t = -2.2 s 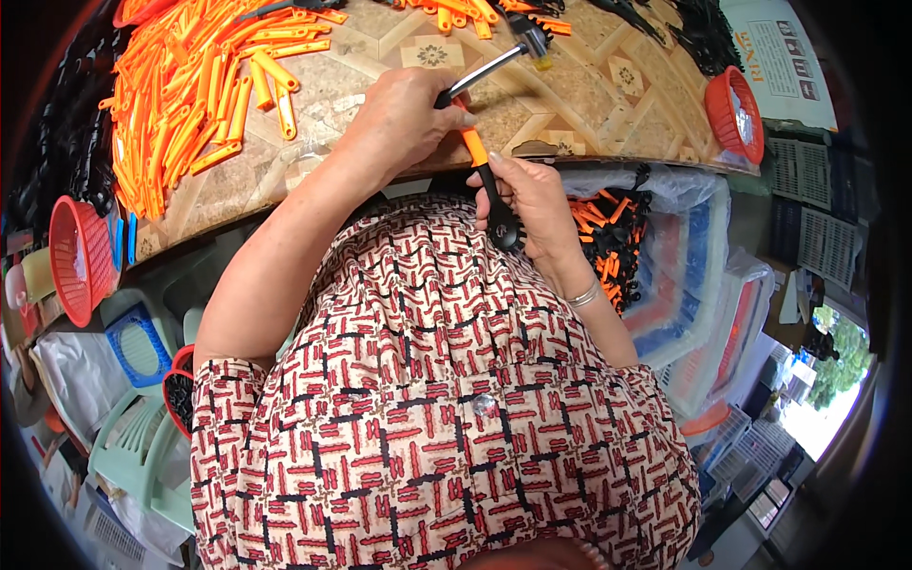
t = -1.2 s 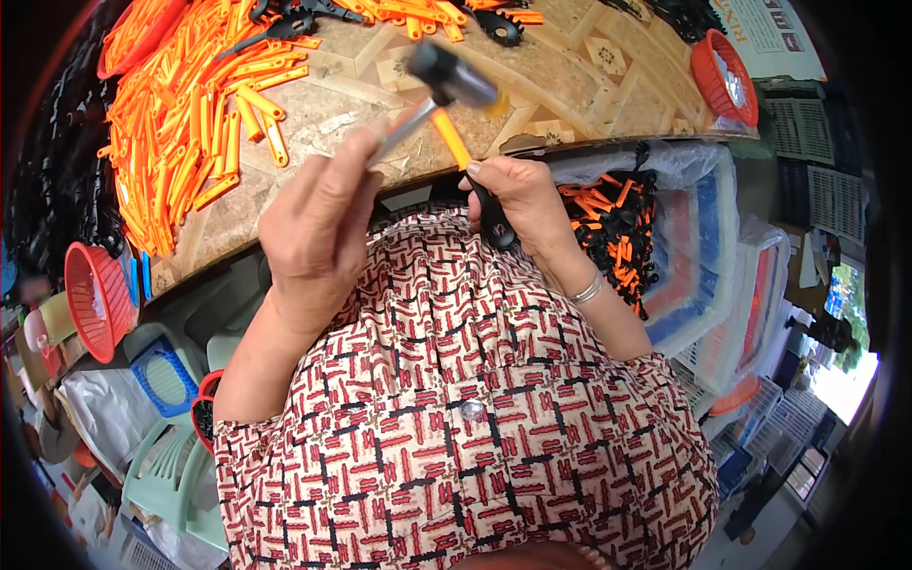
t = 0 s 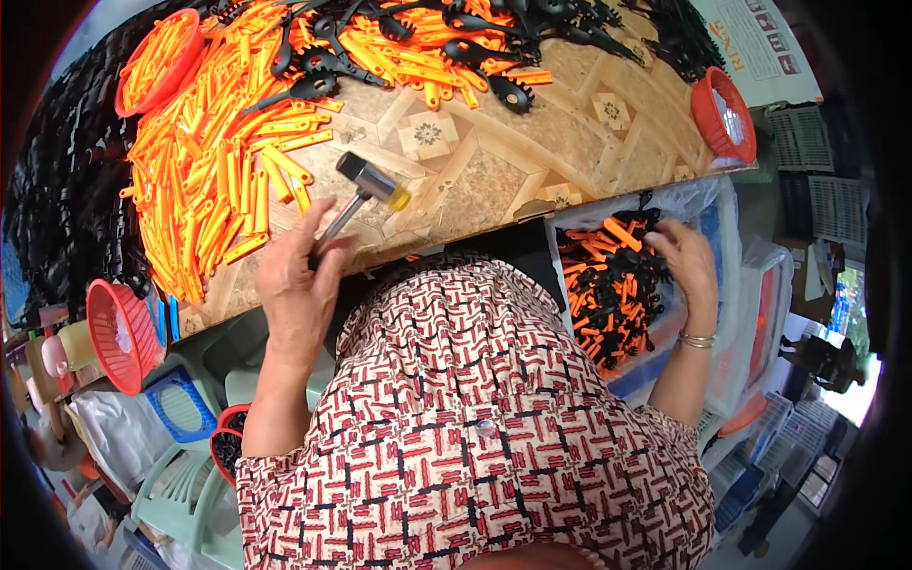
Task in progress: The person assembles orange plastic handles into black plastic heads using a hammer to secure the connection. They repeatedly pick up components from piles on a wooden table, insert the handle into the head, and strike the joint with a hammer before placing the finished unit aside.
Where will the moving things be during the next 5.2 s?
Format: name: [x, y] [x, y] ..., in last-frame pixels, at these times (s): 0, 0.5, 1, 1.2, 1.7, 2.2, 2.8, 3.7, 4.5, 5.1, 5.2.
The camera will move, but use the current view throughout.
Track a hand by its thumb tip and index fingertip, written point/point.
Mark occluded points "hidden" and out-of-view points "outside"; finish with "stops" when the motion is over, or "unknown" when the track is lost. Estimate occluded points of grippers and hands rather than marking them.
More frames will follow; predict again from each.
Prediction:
small hammer with black grip: [343, 217] [361, 217] [379, 224] [381, 230] [400, 245] [419, 289] [420, 294] [411, 298] [389, 278] stops
bunch of black pasta server heads: [492, 74] [476, 28] outside outside hidden hidden hidden hidden hidden hidden hidden
bunch of black pasta server heads: [314, 74] [314, 74] [314, 74] [314, 74] [314, 74] [314, 74] [314, 74] [314, 74] [314, 74] [336, 9] outside
left hand: [339, 244]/[331, 206] [344, 228]/[341, 208] [358, 236]/[356, 215] [361, 240]/[359, 215] [378, 250]/[372, 229] [402, 279]/[390, 264] [400, 284]/[388, 265] [390, 291]/[379, 275] [374, 277]/[356, 264] stops
right hand: [651, 236]/[659, 230] [469, 88]/[477, 7] outside outside outside outside outside outside outside [386, 30]/outside [383, 21]/outside

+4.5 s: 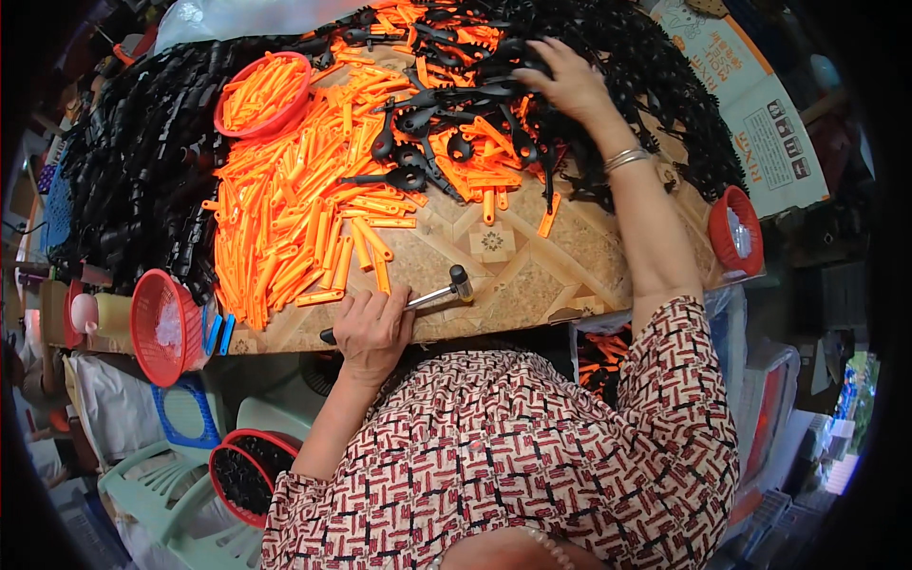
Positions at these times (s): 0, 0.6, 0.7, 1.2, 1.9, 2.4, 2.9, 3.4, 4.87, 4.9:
small hammer with black grip: [420, 301] [420, 301] [419, 300] [414, 283] [367, 290] [307, 226] hidden hidden [288, 237] [288, 237]
bunch of black pasta server heads: [408, 164] [405, 126] [408, 114] [605, 47] hidden hidden hidden hidden hidden hidden
left hand: [411, 300]/[403, 290] [407, 302]/[403, 287] [407, 301]/[401, 288] [406, 293]/[399, 272] [364, 302]/[362, 282] [297, 241]/[295, 226] [411, 80]/[393, 57] [470, 131]/[471, 95] [368, 245]/[364, 230] [368, 247]/[363, 234]
right hand: [513, 78]/[536, 43] [432, 140]/[392, 98] [431, 134]/[401, 91] [588, 61]/[605, 24] [613, 185]/[632, 149] [572, 180]/[586, 140] [522, 193]/[548, 131] [520, 187]/[548, 133] [480, 235]/[474, 211] [474, 251]/[466, 226]

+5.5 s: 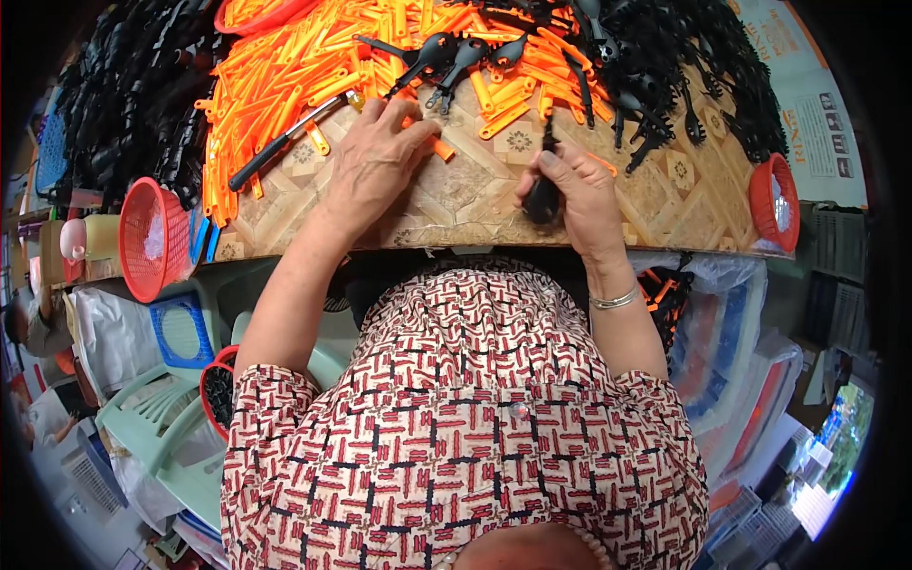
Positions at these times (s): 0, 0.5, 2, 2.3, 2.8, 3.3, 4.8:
black pasta server head: [543, 185] [527, 181] [688, 190] [698, 184] [707, 203] stops
orange plastic handle: [433, 142] [481, 161] [663, 133] [683, 136] stops
orange plastic handle: [601, 164] [601, 164] [601, 164] [601, 164] [449, 166] hidden hidden
black pasta server head: hidden [586, 84] [586, 84] [586, 84] [586, 84] [586, 68] [578, 115]
orange plastic handle: hidden hidden [508, 113] [486, 120] [475, 132] [486, 132] [520, 136]
left hand: [420, 145]/[426, 127] [461, 168]/[473, 152] [495, 126]/[498, 107] [453, 135]/[465, 115] [418, 120]/[422, 101] [485, 139]/[474, 126] [503, 146]/[511, 127]
right hand: [545, 154]/[527, 165] [513, 178]/[505, 183] [671, 175]/[673, 162] [676, 170]/[682, 159] [456, 197]/[457, 180] [578, 94]/[585, 93] [543, 117]/[543, 111]

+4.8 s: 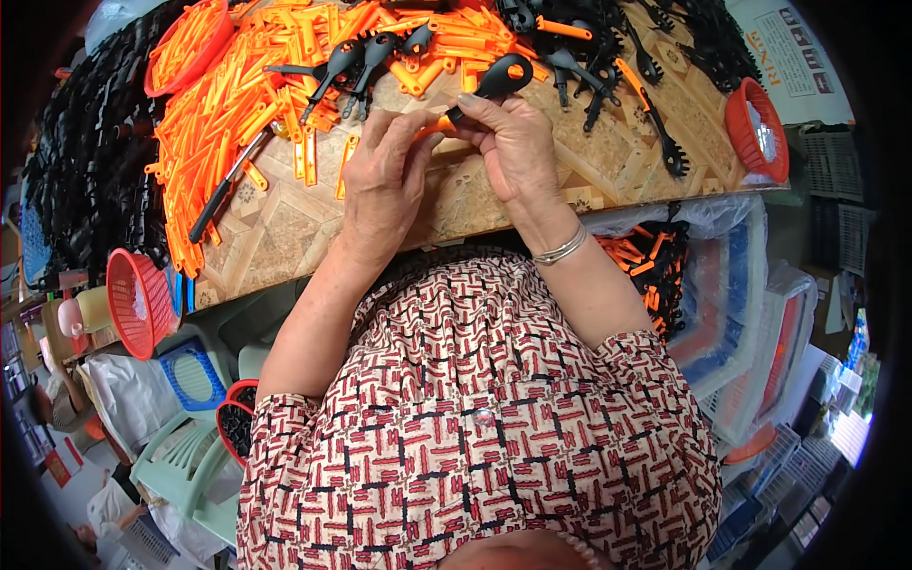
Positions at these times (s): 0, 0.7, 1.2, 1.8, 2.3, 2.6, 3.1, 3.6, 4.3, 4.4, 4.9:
black pasta server head: [496, 85] [504, 95] [650, 106] [660, 122] stops
orange plastic handle: [432, 127] [431, 125] [626, 54] [645, 61] stops
black pasta server head: [339, 66] [339, 66] [334, 55] [467, 144] [480, 131] [489, 132] [496, 136] [489, 171] [495, 165] [497, 167] [482, 180]
orange plastic handle: hidden hidden hidden hidden [399, 92] [406, 86] [401, 119] [420, 145] [437, 151] [440, 154] [419, 173]
black pasta server head: [375, 54] [375, 54] [375, 54] [371, 83] [366, 86] [362, 88] [354, 91] stops
left hand: [430, 139]/[432, 117] [435, 132]/[430, 126] [361, 79]/[346, 67] [419, 117]/[419, 101] [395, 110]/[390, 95] [403, 95]/[388, 88] [398, 114]/[397, 107] [419, 150]/[418, 127] [422, 160]/[429, 142] [426, 160]/[429, 143] [420, 176]/[420, 159]
right hand: [467, 97]/[468, 90] [477, 105]/[473, 92] [634, 86]/[616, 72] [487, 143]/[488, 130] [471, 142]/[483, 124] [487, 131]/[487, 124] [478, 133]/[475, 122] [468, 149]/[460, 155] [463, 167]/[463, 164] [462, 172]/[463, 166] [460, 184]/[461, 169]

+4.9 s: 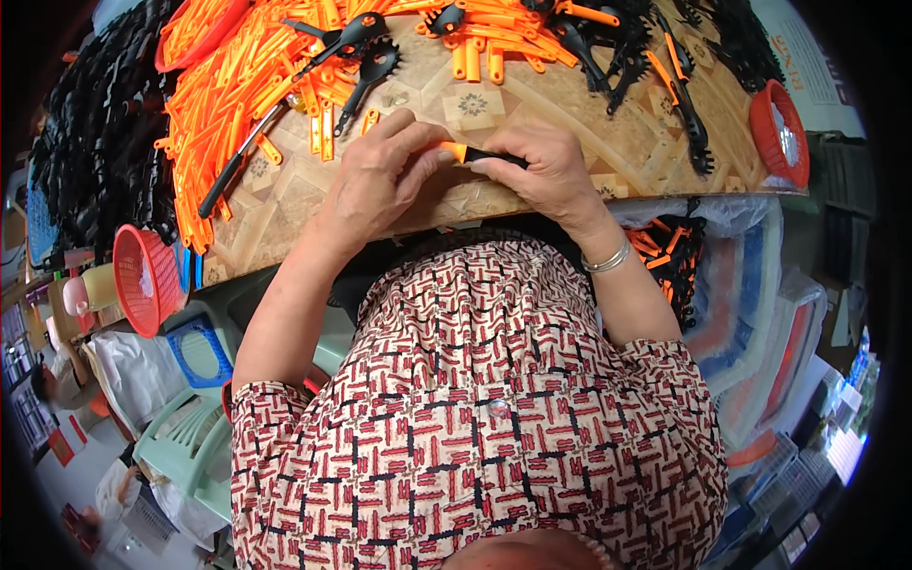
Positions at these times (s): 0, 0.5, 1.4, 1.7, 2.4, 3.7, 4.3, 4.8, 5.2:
black pasta server head: [510, 161] [497, 185] [679, 121] stops
orange plastic handle: [445, 150] [451, 166] [630, 64] stops
black pasta server head: [373, 68] [373, 68] [471, 101] [467, 105] [503, 89] [525, 98] [492, 151] [495, 191] [511, 213]
orange plastic handle: hidden hidden hidden hidden hidden outside [389, 115] [399, 150] [418, 187]
left hand: [441, 156]/[441, 139] [441, 170]/[452, 150] [444, 122]/[442, 105] outside [330, 7]/outside outside [394, 130]/[390, 101] [397, 165]/[403, 139] [420, 198]/[422, 179]
right hand: [482, 166]/[483, 151] [486, 194]/[473, 188] [513, 121]/[506, 71] [491, 121]/[488, 95] [505, 108]/[519, 87] [520, 109]/[519, 93] [482, 128]/[460, 131] [480, 177]/[451, 168] [494, 215]/[465, 190]

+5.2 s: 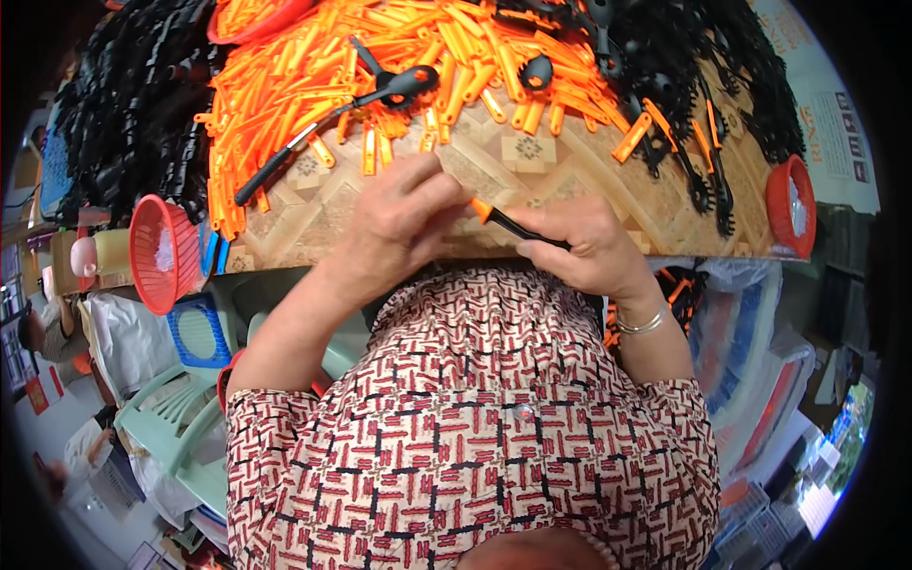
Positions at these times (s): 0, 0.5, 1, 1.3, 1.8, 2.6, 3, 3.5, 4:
black pasta server head: [544, 239] [709, 162] [714, 176] stops
orange plastic handle: [467, 204] [688, 94] [702, 105] stops
black pasta server head: [406, 83] [407, 80] [525, 170] [582, 184] [621, 176] [584, 204] [566, 208] [561, 223] [611, 200]
orange plastic handle: hidden hidden hidden [506, 70] [471, 105] [555, 128] [519, 148] [513, 176] [553, 160]
orange plastic handle: hidden hidden hidden hidden [481, 148] [504, 167] stops
left hand: [458, 214]/[464, 197] [375, 102]/[373, 77] [509, 174]/[523, 154] [503, 72]/[518, 51] [461, 119]/[476, 96] [549, 138]/[543, 104] [501, 157]/[505, 140] [489, 185]/[506, 169] [523, 171]/[523, 142]
right hand: [523, 239]/[501, 213] [695, 166]/[712, 140] [527, 188]/[526, 149] [567, 183]/[570, 167] [617, 168]/[608, 163] [574, 191]/[560, 178] [551, 194]/[535, 187] [541, 207]/[526, 205] [583, 198]/[583, 179]

